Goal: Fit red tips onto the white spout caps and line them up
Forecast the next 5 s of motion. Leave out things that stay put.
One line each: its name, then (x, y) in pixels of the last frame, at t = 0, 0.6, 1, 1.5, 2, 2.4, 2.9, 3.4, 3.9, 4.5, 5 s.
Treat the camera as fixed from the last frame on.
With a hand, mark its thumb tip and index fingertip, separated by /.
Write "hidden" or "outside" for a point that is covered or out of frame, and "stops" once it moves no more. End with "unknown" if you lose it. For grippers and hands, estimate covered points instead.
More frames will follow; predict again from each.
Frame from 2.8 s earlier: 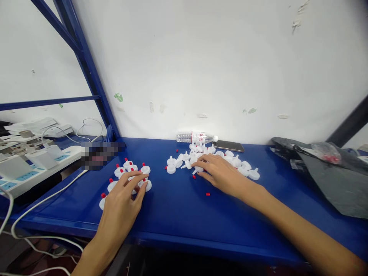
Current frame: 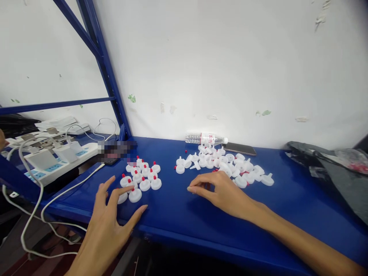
white spout cap: (135, 195) (125, 183) (131, 175) (132, 174) hidden hidden hidden hidden hidden hidden hidden
white spout cap: hidden hidden hidden hidden (234, 185) (231, 194) (226, 215) (226, 214) (223, 218) (155, 188) (155, 188)
white spout cap: hidden hidden hidden hidden hidden hidden (246, 180) (246, 180) (246, 180) (245, 180) (225, 206)
small red tip: hidden hidden hidden (219, 196) (219, 196) (219, 197) (222, 205) hidden hidden (153, 181) (153, 182)
left hand: (141, 204)/(132, 190) (138, 181)/(133, 170) (144, 175)/(133, 161) (139, 182)/(135, 168) (170, 202)/(174, 187) (213, 202)/(219, 193) (218, 204)/(228, 204) (223, 207)/(232, 206) (225, 209)/(241, 213) (154, 181)/(158, 181) (202, 204)/(198, 184)
right hand: (189, 188)/(189, 194) (191, 188)/(190, 195) (191, 191)/(190, 198) (201, 169)/(200, 181) (229, 170)/(229, 173) (234, 196)/(231, 191) (226, 218)/(217, 210) (227, 221)/(217, 213) (224, 221)/(222, 217) (246, 184)/(241, 174) (239, 192)/(229, 183)

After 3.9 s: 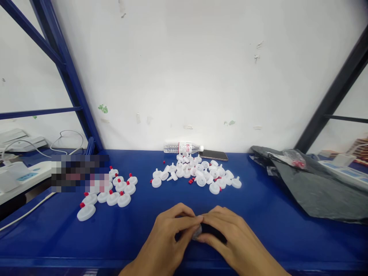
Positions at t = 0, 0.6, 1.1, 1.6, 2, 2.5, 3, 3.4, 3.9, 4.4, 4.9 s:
white spout cap: (197, 232) (125, 210) stops
white spout cap: (214, 188) (215, 188) (198, 219) (198, 219) (188, 215) (189, 219) (182, 223) (152, 216) (113, 210) stops
white spout cap: hidden hidden hidden hidden hidden hidden (198, 181) (198, 181) (201, 184) (174, 216) (166, 219)
small red tip: hidden hidden (220, 188) (218, 190) (204, 207) (188, 211) hidden hidden hidden (95, 223) (95, 223)
left hand: (197, 223)/(212, 223) (123, 202)/(129, 201) (175, 221)/(173, 198) (197, 228)/(195, 206) (188, 221)/(193, 207) (191, 225)/(193, 218) (181, 218)/(188, 213) (147, 209)/(151, 215) (122, 205)/(124, 207) (175, 228)/(173, 205) (168, 223)/(175, 209)
right hand: (198, 235)/(196, 231) (217, 191)/(213, 181) (211, 201)/(203, 193) (222, 192)/(219, 195) (207, 204)/(204, 210) (194, 209)/(191, 215) (185, 210)/(182, 219) (204, 194)/(200, 190) (199, 184)/(203, 182) (177, 212)/(171, 209) (183, 211)/(175, 205)

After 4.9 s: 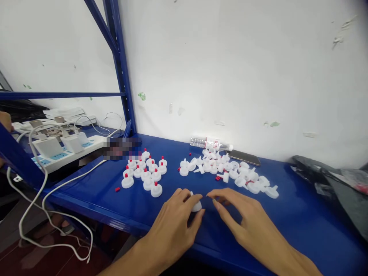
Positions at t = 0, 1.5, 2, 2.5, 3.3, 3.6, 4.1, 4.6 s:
white spout cap: (196, 205) (204, 202) (204, 202) (205, 201) (207, 211) stops
small red tip: (117, 189) (151, 175) stops
small red tip: hidden (228, 195) (228, 195) (229, 200) (211, 204) (209, 202) stops
left hand: (198, 209)/(205, 198) (151, 177)/(152, 176) (150, 182)/(151, 171) (203, 205)/(204, 197) (207, 215)/(207, 212) (207, 215)/(207, 212) (206, 214)/(207, 211) (203, 212)/(205, 201)
right hand: (217, 203)/(207, 195) (223, 213)/(212, 205) (237, 199)/(231, 191) (231, 201)/(227, 203) (217, 207)/(211, 208) (216, 206)/(209, 207) (214, 206)/(210, 210) (213, 204)/(210, 210)

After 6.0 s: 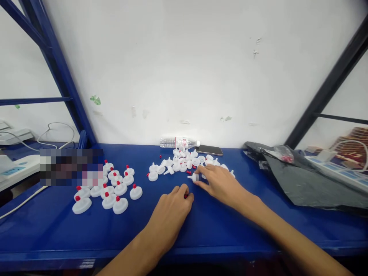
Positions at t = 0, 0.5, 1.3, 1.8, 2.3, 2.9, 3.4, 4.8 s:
white spout cap: (195, 177) (199, 210) (194, 223) (194, 223) (195, 223) (152, 196) hidden (124, 187)
small red tip: (186, 195) (176, 198) (195, 211) hidden hidden hidden hidden (122, 181)
left hand: (180, 202)/(191, 199) (176, 198)/(184, 194) (194, 208)/(197, 210) (196, 207)/(201, 209) (194, 211)/(200, 213) (147, 192)/(152, 194) (124, 180)/(125, 185) (186, 213)/(188, 206)
right hand: (197, 182)/(197, 175) (202, 218)/(195, 204) (197, 232)/(193, 221) (197, 231)/(192, 220) (198, 230)/(194, 221) (201, 225)/(192, 216) (202, 224)/(193, 220) (194, 240)/(176, 193)

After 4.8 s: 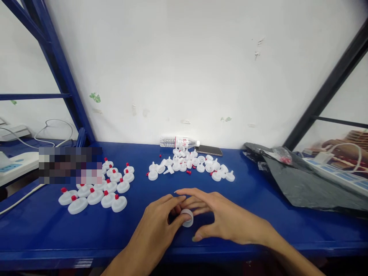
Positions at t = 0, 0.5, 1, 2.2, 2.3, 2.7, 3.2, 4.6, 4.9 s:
white spout cap: (187, 218) (181, 206) (185, 209) (179, 205) (179, 204) (145, 201) hidden (135, 200) (135, 200)
white spout cap: hidden hidden hidden hidden hidden hidden (186, 173) (175, 194) (175, 195)
small red tip: (189, 172) (188, 173) (188, 173) hidden hidden hidden (134, 193) stops
small red tip: hidden hidden (194, 190) (194, 190) (194, 190) (194, 190) (194, 190) (187, 190) (186, 183)
left hand: (185, 213)/(188, 206) (171, 204)/(183, 202) (176, 208)/(184, 207) (177, 201)/(183, 192) (178, 202)/(183, 196) (142, 194)/(144, 196) (152, 191)/(155, 185) (176, 200)/(177, 186) (176, 201)/(176, 189)
right hand: (194, 240)/(176, 192) (189, 172)/(190, 174) (188, 175)/(188, 173) (178, 203)/(170, 180) (178, 207)/(170, 180) (196, 166)/(191, 164) (188, 173)/(180, 169) (188, 191)/(189, 192) (189, 184)/(186, 184)

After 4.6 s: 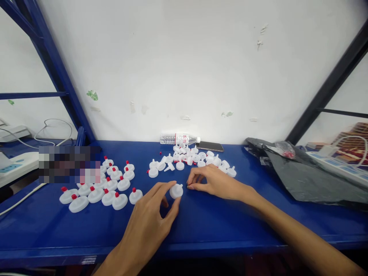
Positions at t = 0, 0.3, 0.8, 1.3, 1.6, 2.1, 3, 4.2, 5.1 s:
white spout cap: (176, 191) (176, 192) (176, 193) (178, 192) (174, 189) (139, 182) (135, 182) stops
white spout cap: (180, 166) (180, 166) (180, 166) (180, 166) (180, 166) (175, 173) (164, 191) (174, 195) (170, 182)
small red tip: (187, 186) (187, 179) (180, 186) (184, 185) (175, 183) (162, 181) (135, 175) stops
left hand: (176, 197)/(177, 183) (176, 197)/(177, 185) (176, 196)/(178, 183) (180, 199)/(177, 178) (175, 201)/(170, 220) (174, 206)/(169, 226) (170, 191)/(159, 174) (177, 198)/(172, 189) (179, 197)/(173, 192)
right hand: (189, 187)/(190, 189) (189, 180)/(187, 180) (183, 186)/(177, 190) (182, 180)/(179, 192) (172, 179)/(170, 188) (136, 177)/(137, 184) (157, 185)/(157, 187) (171, 172)/(169, 171) (168, 180)/(166, 181)

